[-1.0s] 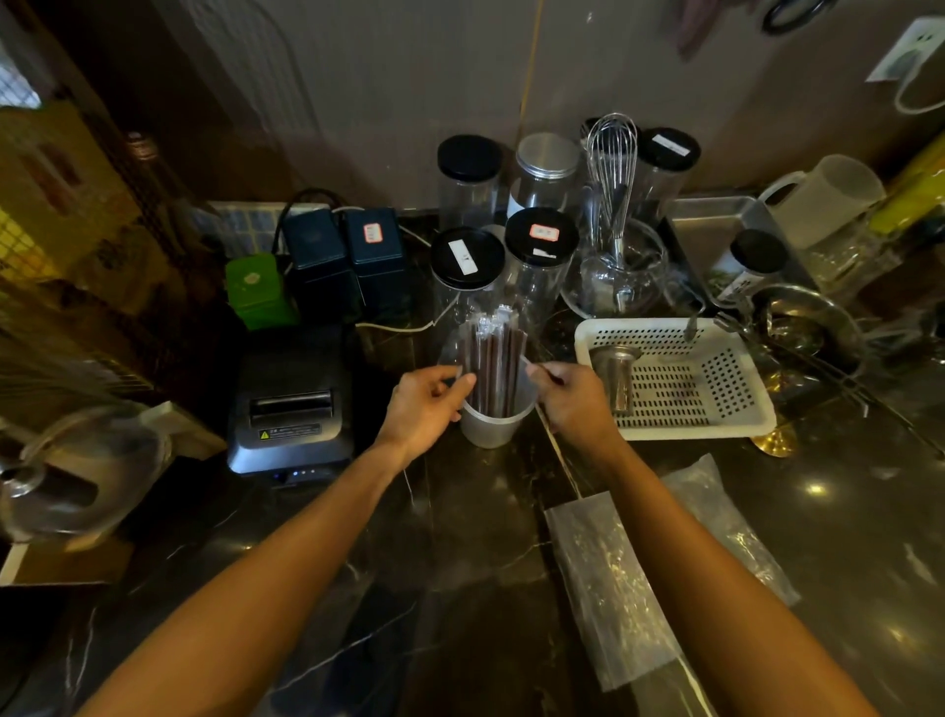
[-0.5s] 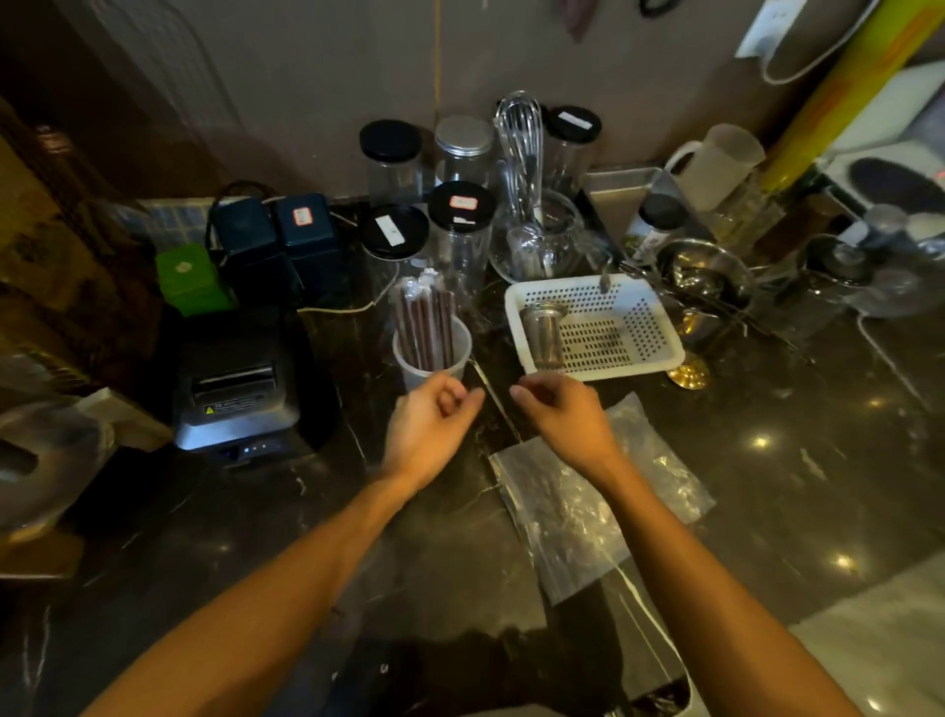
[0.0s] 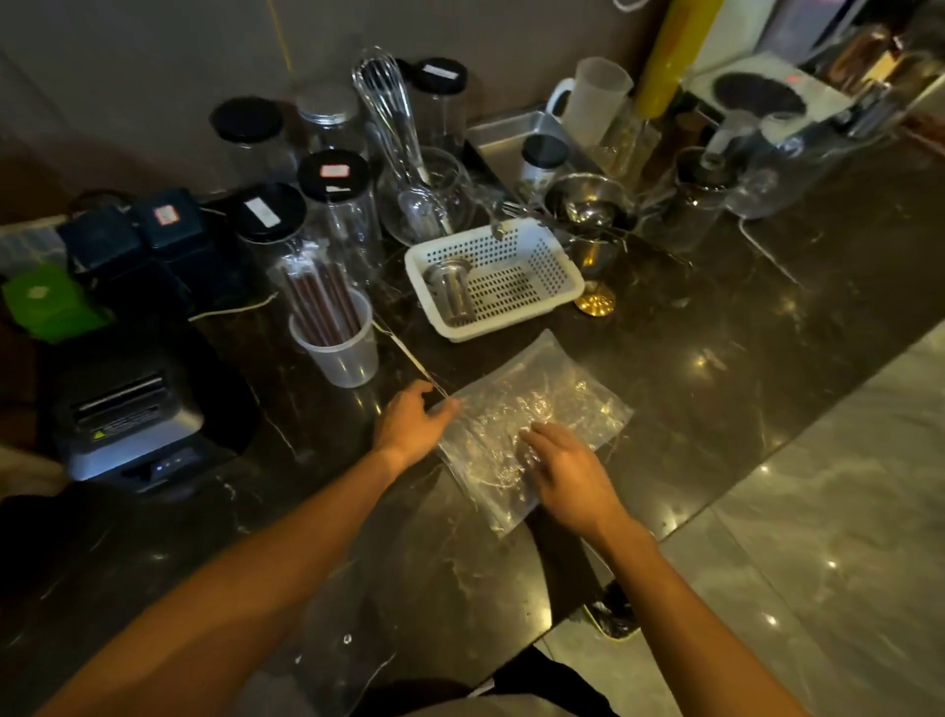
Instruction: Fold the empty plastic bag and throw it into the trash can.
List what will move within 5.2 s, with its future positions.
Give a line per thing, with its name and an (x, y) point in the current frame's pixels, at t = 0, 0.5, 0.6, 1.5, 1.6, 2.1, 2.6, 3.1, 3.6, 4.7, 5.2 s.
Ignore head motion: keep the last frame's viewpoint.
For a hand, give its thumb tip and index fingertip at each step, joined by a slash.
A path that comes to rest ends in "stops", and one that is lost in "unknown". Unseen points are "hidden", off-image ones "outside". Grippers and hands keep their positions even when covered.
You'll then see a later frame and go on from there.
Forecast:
clear plastic bag: (524, 429) (540, 435) (546, 436) (545, 436) (528, 433) (527, 447) (524, 445) (520, 450) (524, 438) (521, 480) (522, 435)
left hand: (458, 400)/(432, 390) (475, 424)/(480, 423) (484, 415)/(491, 411) (497, 393)/(507, 409) (488, 393)/(499, 412) (466, 400)/(463, 445) (453, 398)/(467, 422) (483, 444)/(471, 383) (474, 429)/(480, 418) (500, 456)/(501, 414) (497, 441)/(494, 425)
right hand: (527, 464)/(519, 431) (545, 513)/(549, 436) (544, 514)/(554, 437) (592, 414)/(582, 429) (581, 423)/(571, 435) (595, 411)/(588, 457) (603, 407)/(594, 442) (577, 438)/(582, 395) (592, 428)/(587, 422) (545, 457)/(546, 449) (554, 433)/(549, 432)

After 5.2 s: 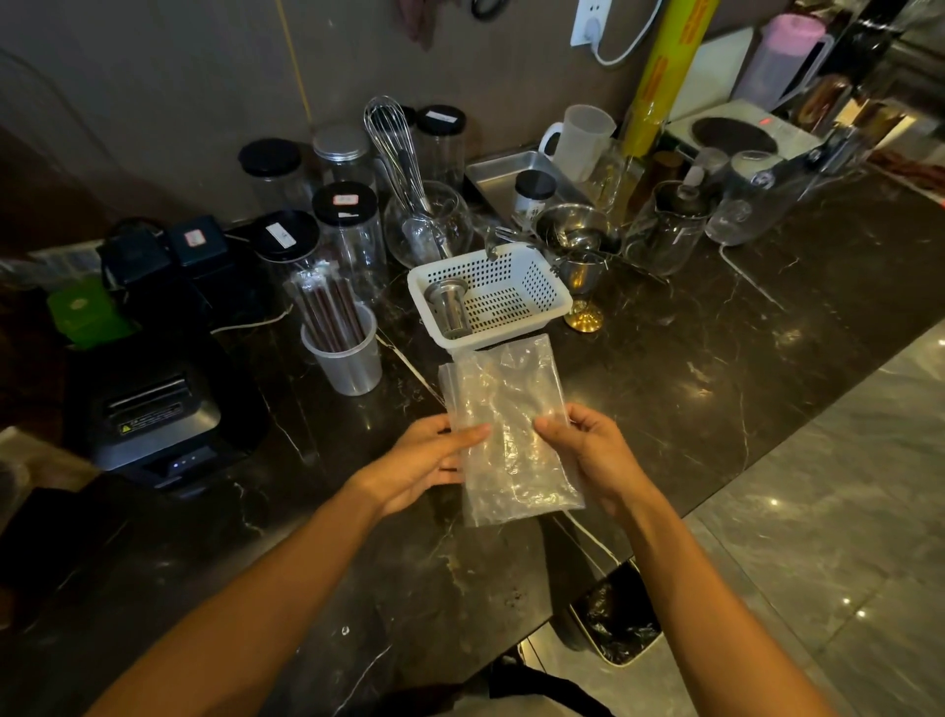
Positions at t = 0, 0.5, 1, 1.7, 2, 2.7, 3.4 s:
clear plastic bag: (509, 430) (507, 429) (530, 460) (587, 488) (691, 560) (698, 635) (622, 614)
left hand: (485, 433)/(485, 422) (479, 423)/(482, 406) (488, 434)/(509, 427) (551, 443)/(572, 436) (665, 534)/(647, 522) (681, 617)/(675, 605) (617, 597)/(599, 584)
right hand: (539, 426)/(535, 428) (547, 433)/(539, 436) (583, 441)/(572, 434) (636, 496)/(625, 484) (732, 582)/(737, 565) (717, 666)/(719, 662) (634, 637)/(631, 636)

